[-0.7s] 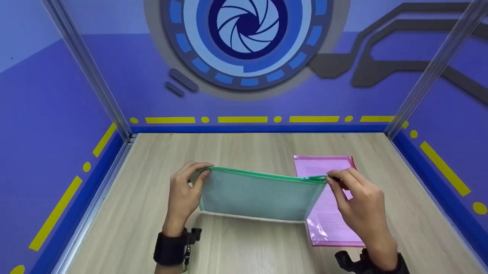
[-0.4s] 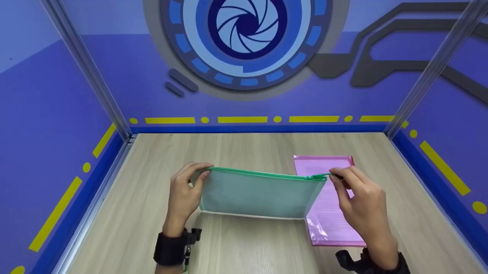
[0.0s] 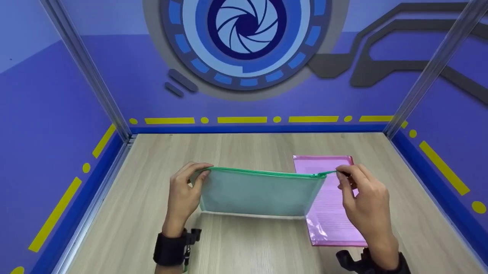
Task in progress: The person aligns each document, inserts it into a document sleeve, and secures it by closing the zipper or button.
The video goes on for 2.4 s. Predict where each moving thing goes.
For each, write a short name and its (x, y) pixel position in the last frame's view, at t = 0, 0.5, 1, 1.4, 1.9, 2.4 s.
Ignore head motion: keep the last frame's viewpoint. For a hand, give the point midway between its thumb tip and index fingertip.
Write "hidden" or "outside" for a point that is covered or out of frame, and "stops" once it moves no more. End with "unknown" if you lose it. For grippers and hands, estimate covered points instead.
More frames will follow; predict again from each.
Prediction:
green zipper document sleeve: (258, 193) (256, 192) (257, 189) (261, 196) (261, 183) (274, 154)
left hand: (214, 171) (211, 171) (218, 174) (236, 186) (210, 164) (235, 173)
right hand: (340, 175) (349, 173) (326, 174) (291, 194) (302, 190) (322, 180)

